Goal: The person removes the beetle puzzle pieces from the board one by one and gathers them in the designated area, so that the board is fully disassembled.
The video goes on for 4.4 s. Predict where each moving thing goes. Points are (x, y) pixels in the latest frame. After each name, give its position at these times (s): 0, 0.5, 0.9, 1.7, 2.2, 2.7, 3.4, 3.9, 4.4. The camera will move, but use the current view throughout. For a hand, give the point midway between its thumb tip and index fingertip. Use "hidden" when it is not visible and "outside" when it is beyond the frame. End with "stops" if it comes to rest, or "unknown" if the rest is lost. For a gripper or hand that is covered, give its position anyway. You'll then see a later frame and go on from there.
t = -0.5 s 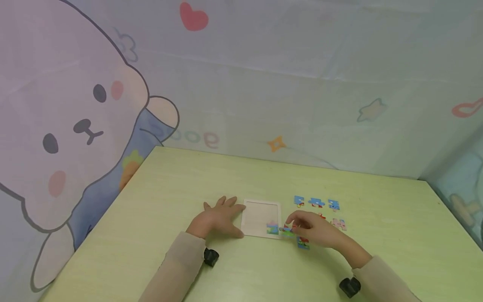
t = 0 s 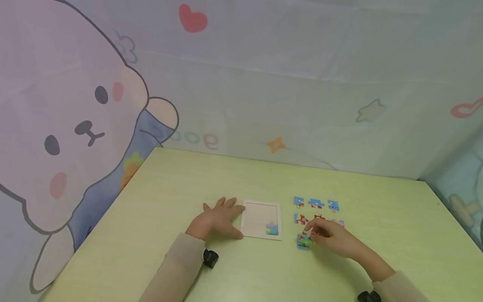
green multicolored edge puzzle piece: (306, 238) (319, 242) (324, 244) (325, 244) (325, 242) (325, 242) (325, 242) hidden hidden
right hand: (301, 229) (313, 232) (317, 235) (318, 236) (315, 226) (295, 214) (274, 215) (270, 219) (269, 221)

